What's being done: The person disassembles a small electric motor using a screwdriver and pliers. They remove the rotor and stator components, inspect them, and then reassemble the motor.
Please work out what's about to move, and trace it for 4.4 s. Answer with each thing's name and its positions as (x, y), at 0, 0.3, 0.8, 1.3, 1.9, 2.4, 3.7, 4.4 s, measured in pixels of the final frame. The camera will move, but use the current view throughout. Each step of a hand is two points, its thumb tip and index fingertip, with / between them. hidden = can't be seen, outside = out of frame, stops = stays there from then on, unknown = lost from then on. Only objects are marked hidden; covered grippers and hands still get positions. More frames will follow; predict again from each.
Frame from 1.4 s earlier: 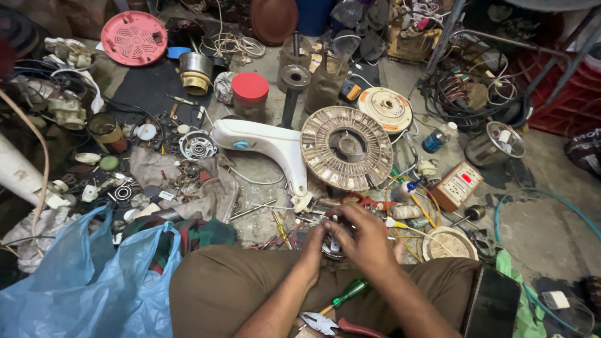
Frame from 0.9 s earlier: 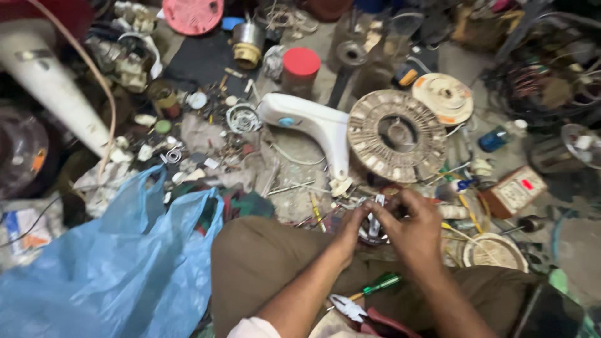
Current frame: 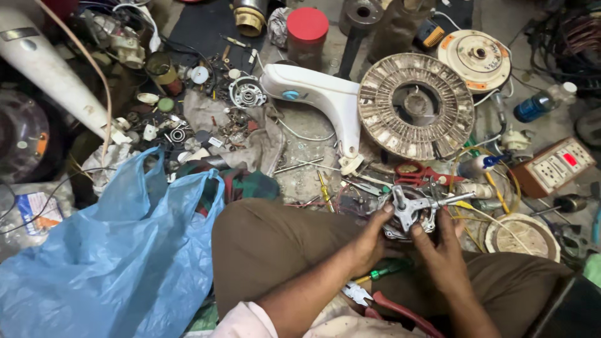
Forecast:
small grey metal electric motor: (411, 214) (422, 214) (420, 214) (383, 196) (310, 160) (264, 138) (271, 138) (309, 120)
white plastic fan arm with blue knob: (321, 94) (321, 94) (321, 94) (321, 94) (320, 101) (317, 96) (316, 102) (350, 97)
left hand: (387, 208)/(406, 211) (417, 235)/(395, 211) (435, 252)/(403, 176) (375, 199)/(366, 176) (276, 146)/(306, 132) (227, 140)/(256, 115) (235, 139)/(264, 114) (271, 119)/(296, 97)
right hand: (415, 228)/(433, 205) (452, 215)/(440, 212) (435, 194)/(423, 195) (452, 170)/(438, 180) (522, 226)/(482, 206) outside/(561, 172) outside outside

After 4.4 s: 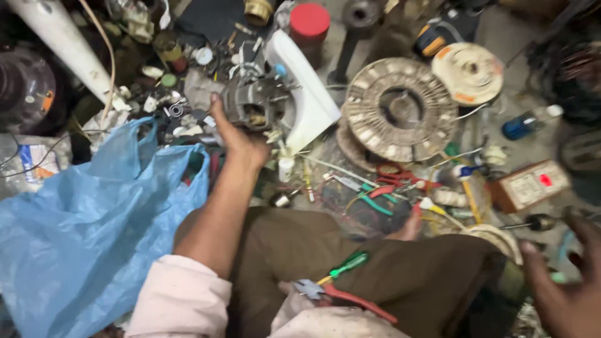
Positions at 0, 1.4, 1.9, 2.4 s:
small grey metal electric motor: (250, 101) (261, 116) (298, 129) (306, 131)
white plastic fan arm with blue knob: (304, 89) (293, 78) (281, 73) (281, 73)
left hand: (212, 95)/(243, 81) (223, 105)/(255, 93) (264, 111)/(297, 111) (275, 112)/(304, 113)
right hand: (515, 240)/(555, 218) (402, 168)/(418, 157) (400, 169)/(403, 160) (378, 158)/(381, 153)

